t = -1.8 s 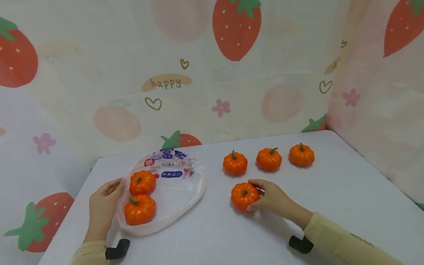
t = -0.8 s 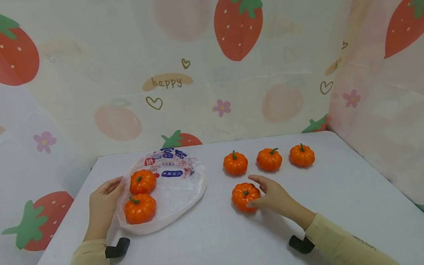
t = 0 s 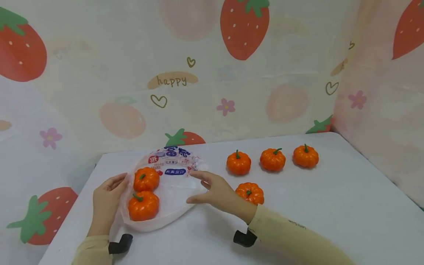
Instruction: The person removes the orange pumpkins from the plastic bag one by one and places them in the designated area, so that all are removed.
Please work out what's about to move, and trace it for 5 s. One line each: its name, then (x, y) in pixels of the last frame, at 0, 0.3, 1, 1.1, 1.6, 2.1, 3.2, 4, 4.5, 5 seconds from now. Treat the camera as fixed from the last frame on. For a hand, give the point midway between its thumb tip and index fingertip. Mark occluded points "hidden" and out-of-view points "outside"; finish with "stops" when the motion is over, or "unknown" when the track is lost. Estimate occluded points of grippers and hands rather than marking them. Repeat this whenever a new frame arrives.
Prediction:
small orange pumpkin: (144, 206) (144, 206) (143, 206) (143, 206) (143, 206) (144, 206) (181, 185) (221, 180) (245, 179) (268, 183)
right hand: (187, 181) (171, 185) (149, 194) (148, 195) (147, 197) (149, 196) (184, 177) (223, 174) (246, 173) (266, 177)

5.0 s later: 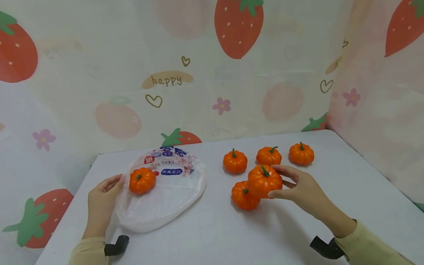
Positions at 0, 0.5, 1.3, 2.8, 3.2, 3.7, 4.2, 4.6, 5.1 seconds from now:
small orange pumpkin: (264, 182) (279, 185) (287, 189) stops
right hand: (262, 175) (275, 179) (284, 182) (280, 176) (237, 176) (188, 177) (156, 178) (147, 176) (146, 174)

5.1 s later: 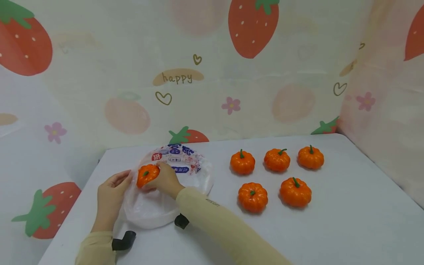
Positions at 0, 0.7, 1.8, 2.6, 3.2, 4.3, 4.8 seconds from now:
small orange pumpkin: (149, 177) (148, 179) (159, 172) (195, 168) (230, 165) (306, 164) (331, 175)
right hand: (153, 170) (151, 172) (162, 167) (198, 163) (230, 160) (302, 160) (328, 169)

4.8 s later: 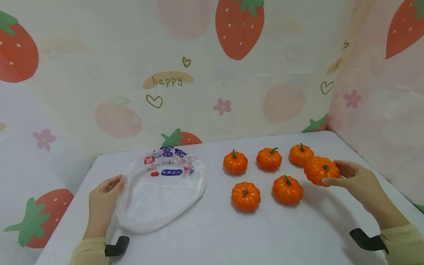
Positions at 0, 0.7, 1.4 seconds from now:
small orange pumpkin: (321, 172) (326, 181) (326, 183)
right hand: (318, 165) (323, 174) (324, 176)

